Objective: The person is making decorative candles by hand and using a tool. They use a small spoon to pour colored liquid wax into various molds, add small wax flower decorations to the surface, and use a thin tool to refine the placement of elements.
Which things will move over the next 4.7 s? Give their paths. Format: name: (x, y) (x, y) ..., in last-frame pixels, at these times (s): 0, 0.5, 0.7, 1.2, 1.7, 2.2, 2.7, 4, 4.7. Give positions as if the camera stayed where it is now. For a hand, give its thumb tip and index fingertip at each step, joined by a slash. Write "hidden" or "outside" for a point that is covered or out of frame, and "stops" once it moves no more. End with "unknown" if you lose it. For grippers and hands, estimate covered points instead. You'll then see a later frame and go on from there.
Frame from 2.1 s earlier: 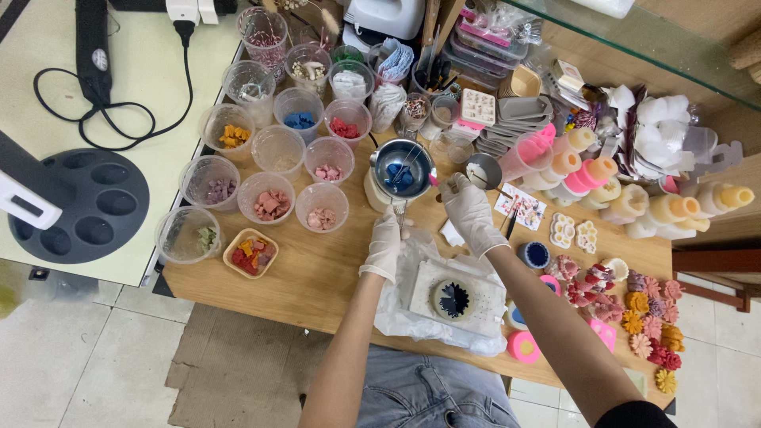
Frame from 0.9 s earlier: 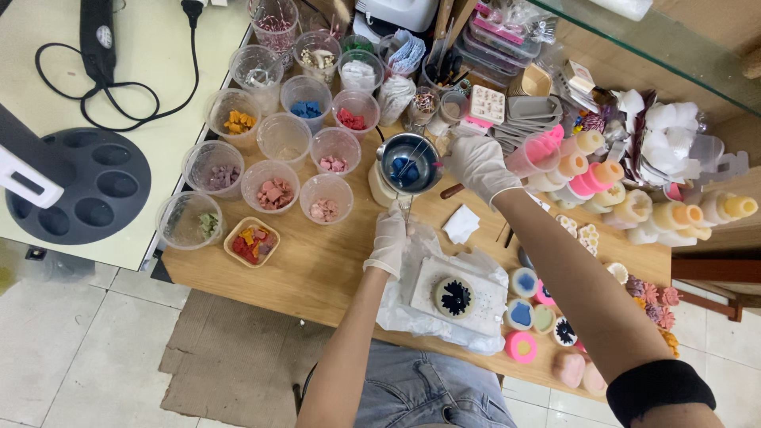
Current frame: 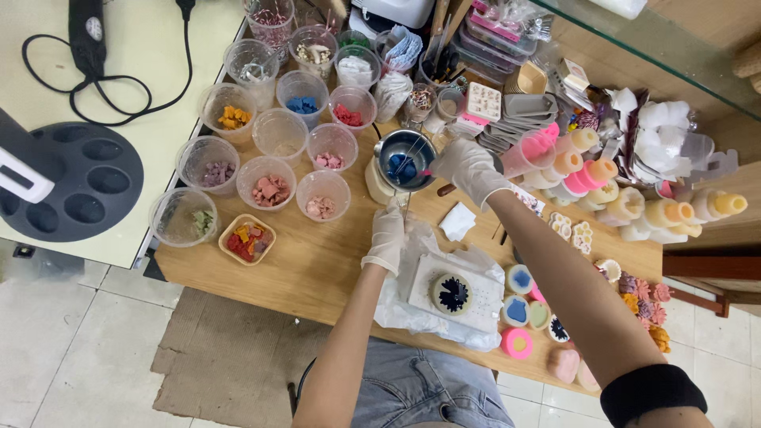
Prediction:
small pink spatula: (427, 174) (428, 173) (427, 158) (437, 174) (461, 176) (443, 175) (444, 174) (449, 155) (449, 167)
right hand: (436, 168)/(450, 168) (433, 169)/(452, 162) (439, 160)/(444, 155) (456, 185)/(444, 174) (471, 182)/(466, 172) (459, 182)/(455, 177) (464, 173)/(459, 170) (460, 158)/(457, 156) (461, 171)/(465, 166)

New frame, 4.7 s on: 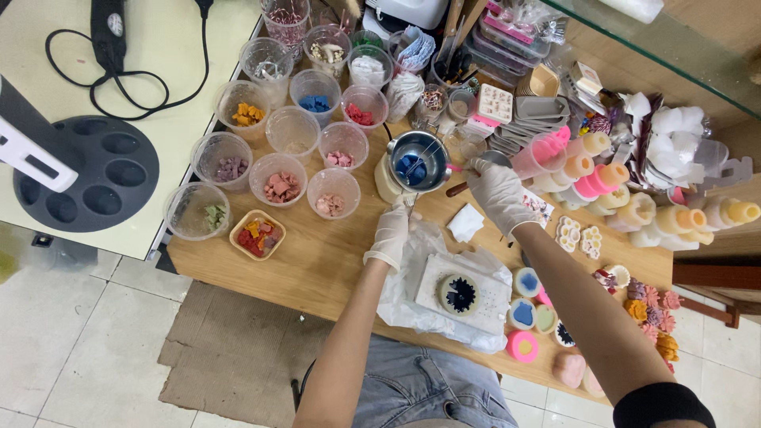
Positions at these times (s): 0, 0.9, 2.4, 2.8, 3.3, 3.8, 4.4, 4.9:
small pink spatula: (454, 169) (441, 178) (440, 177) (453, 174) (446, 179) (447, 174) (456, 171) (454, 156)
right hand: (466, 173)/(470, 168) (450, 185)/(452, 183) (467, 188)/(447, 175) (472, 190)/(459, 176) (463, 183)/(463, 179) (462, 176)/(470, 176) (470, 172)/(466, 169) (465, 161)/(469, 166)

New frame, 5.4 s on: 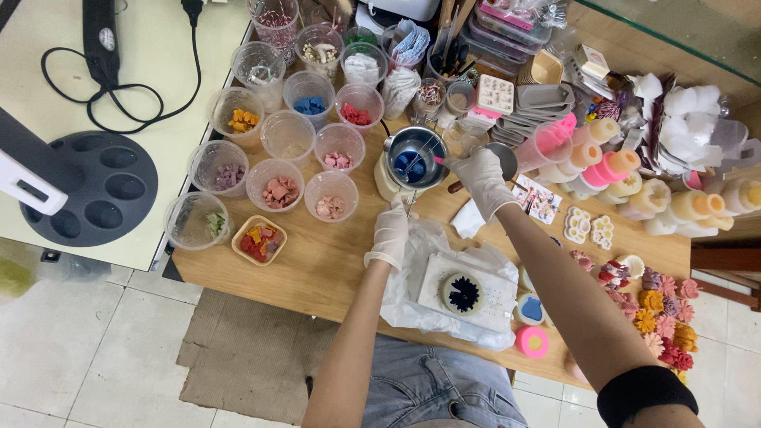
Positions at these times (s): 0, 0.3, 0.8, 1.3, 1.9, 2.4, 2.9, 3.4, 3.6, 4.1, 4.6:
small pink spatula: (440, 160) (444, 165) (455, 169) (451, 164) (443, 172) (443, 170) (437, 170) (451, 165) (451, 158) (442, 167) (437, 170)
right hand: (442, 160)/(464, 160) (449, 160)/(463, 158) (463, 168)/(474, 168) (465, 170)/(472, 167) (458, 179)/(465, 177) (457, 178)/(464, 177) (452, 175)/(451, 172) (468, 176)/(467, 169) (458, 152)/(466, 150) (452, 155)/(462, 152) (443, 159)/(454, 155)

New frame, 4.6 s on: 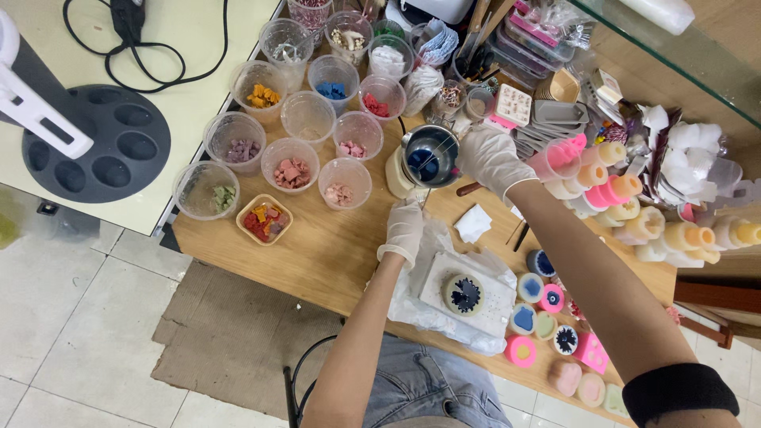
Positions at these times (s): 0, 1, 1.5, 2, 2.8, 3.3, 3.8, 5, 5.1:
small pink spatula: (455, 170) (462, 158) (459, 170) (460, 162) (469, 167) (461, 159) (475, 163) (470, 161) (470, 153)
right hand: (462, 159)/(474, 156) (475, 169)/(477, 162) (469, 177)/(473, 175) (470, 167)/(473, 162) (485, 176)/(486, 170) (473, 164)/(483, 162) (482, 163)/(487, 151) (476, 167)/(487, 164) (478, 158)/(491, 162)

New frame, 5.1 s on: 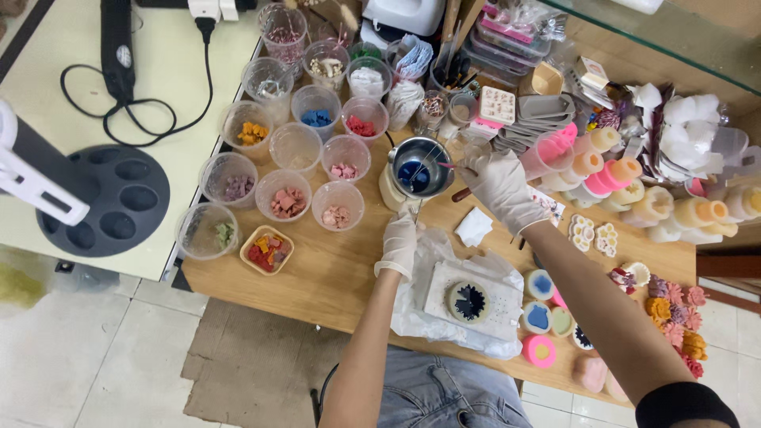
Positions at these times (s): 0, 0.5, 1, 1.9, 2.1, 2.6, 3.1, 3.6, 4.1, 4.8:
small pink spatula: (447, 165) (487, 214) (484, 228) stops
left hand: (403, 205)/(418, 223) (395, 208)/(411, 228) (393, 207)/(408, 232) (396, 203)/(412, 229) (397, 203)/(411, 229) (398, 207)/(401, 221) (399, 204)/(404, 221) (398, 205)/(400, 217) (401, 206)/(408, 228) (397, 204)/(412, 226)
right hand: (458, 168)/(472, 169) (495, 230)/(492, 226) (492, 169)/(497, 161) (423, 159)/(418, 156) (429, 161)/(429, 153) (439, 162)/(440, 160) (438, 165)/(434, 162) (437, 166)/(440, 162) (438, 164)/(440, 158) (444, 162)/(445, 158)

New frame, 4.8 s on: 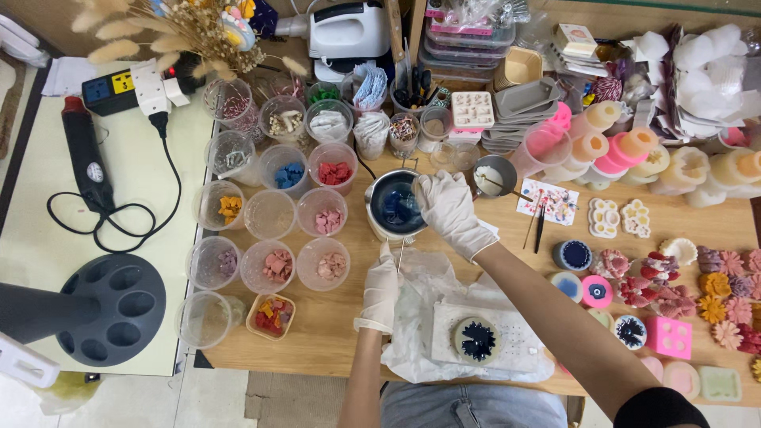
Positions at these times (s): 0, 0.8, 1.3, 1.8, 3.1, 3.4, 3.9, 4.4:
steel melting pot with wire handle: (398, 203) (398, 202) (402, 207) (430, 248) (441, 305) (435, 307) (419, 307) (410, 306)
small metal spoon: (407, 199) (400, 197) (410, 195) (440, 251) (465, 305) (469, 306) (483, 321) (485, 323)
left hand: (383, 246)/(406, 265) (385, 244)/(405, 268) (382, 251)/(398, 276) (394, 309)/(402, 331) (396, 372)/(396, 366) (395, 371)/(390, 375) (381, 378)/(382, 357) (372, 389)/(374, 356)
right hand: (420, 193)/(421, 188) (410, 195)/(412, 191) (427, 198)/(426, 191) (461, 258)/(456, 253) (496, 299)/(494, 302) (494, 307)/(499, 297) (511, 319)/(509, 316) (510, 322)/(505, 325)

